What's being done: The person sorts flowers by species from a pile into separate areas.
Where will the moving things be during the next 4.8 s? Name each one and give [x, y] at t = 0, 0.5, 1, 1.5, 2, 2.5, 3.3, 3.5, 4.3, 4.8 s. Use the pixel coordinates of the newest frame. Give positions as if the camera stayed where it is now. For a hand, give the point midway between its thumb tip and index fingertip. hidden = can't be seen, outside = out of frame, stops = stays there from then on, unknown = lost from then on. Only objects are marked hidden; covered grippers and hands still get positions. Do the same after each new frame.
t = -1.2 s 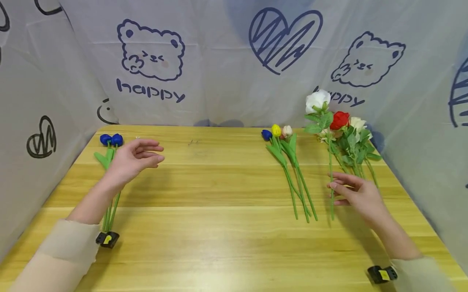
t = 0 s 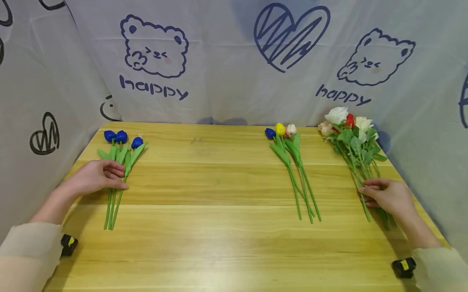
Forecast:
white rose: [350, 156] [348, 156] [344, 157] [343, 156] [330, 161] stops
blue tulip: [127, 174] [128, 173] [128, 170] [129, 168] [133, 161] [177, 142] [244, 143] [247, 147] [284, 149] [302, 164]
blue tulip: [112, 161] [113, 159] [120, 159] [121, 161] [115, 171] stops
left hand: [132, 177] [130, 175] [129, 175] [129, 175] [136, 167] [177, 151] [243, 151] [248, 154] [231, 147] [186, 146]
right hand: [353, 183] [351, 183] [351, 184] [350, 184] [349, 183] [321, 163] [250, 175] [251, 177] [281, 172] [303, 183]

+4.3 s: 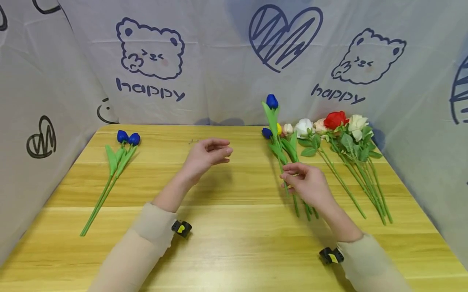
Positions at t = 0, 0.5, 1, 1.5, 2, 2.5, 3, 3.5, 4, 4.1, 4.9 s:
blue tulip: [280, 148] [298, 162] [296, 165] [294, 164] [293, 165] [285, 163] [281, 164] stops
blue tulip: [116, 174] [116, 174] [116, 174] [116, 174] [116, 174] [116, 174] [121, 166] [131, 167] [130, 166] [130, 165] [215, 141]
left hand: [228, 147] [184, 147] [172, 149] [175, 148] [164, 153] [123, 170] [123, 179] [126, 176] [125, 175] [125, 174] [208, 146]
right hand: [278, 171] [300, 181] [295, 179] [293, 176] [290, 176] [282, 177] [279, 177] [279, 177] [280, 176] [280, 175] [266, 163]

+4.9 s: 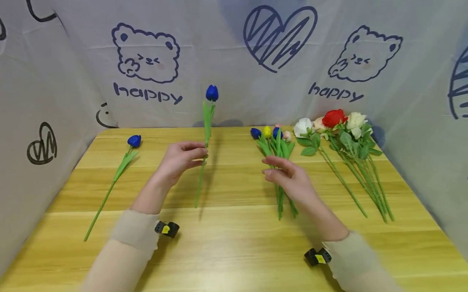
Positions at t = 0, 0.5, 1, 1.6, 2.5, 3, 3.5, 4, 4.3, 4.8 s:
blue tulip: [206, 144] [245, 149] [248, 155] [272, 143] [280, 164] stops
blue tulip: [116, 178] [116, 178] [116, 178] [116, 178] [116, 178] [116, 178] [104, 180] stops
left hand: [206, 148] [245, 155] [247, 156] [216, 149] [132, 167] [122, 181] [120, 184] [118, 184] [117, 185] [115, 187]
right hand: [264, 164] [244, 184] [247, 185] [270, 174] [281, 185] stops

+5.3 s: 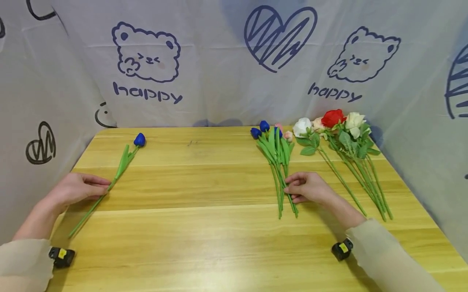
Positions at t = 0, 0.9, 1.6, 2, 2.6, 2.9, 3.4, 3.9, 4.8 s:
blue tulip: [115, 180] [163, 149] [237, 144] [244, 143] [253, 148] [259, 153] [264, 160] [264, 161] [260, 164]
left hand: [115, 186] [165, 157] [235, 155] [243, 155] [251, 157] [257, 156] [262, 163] [262, 167] [258, 170]
right hand: [281, 183] [269, 166] [242, 177] [245, 180] [251, 180] [259, 177] [264, 181] [263, 184] [261, 185]

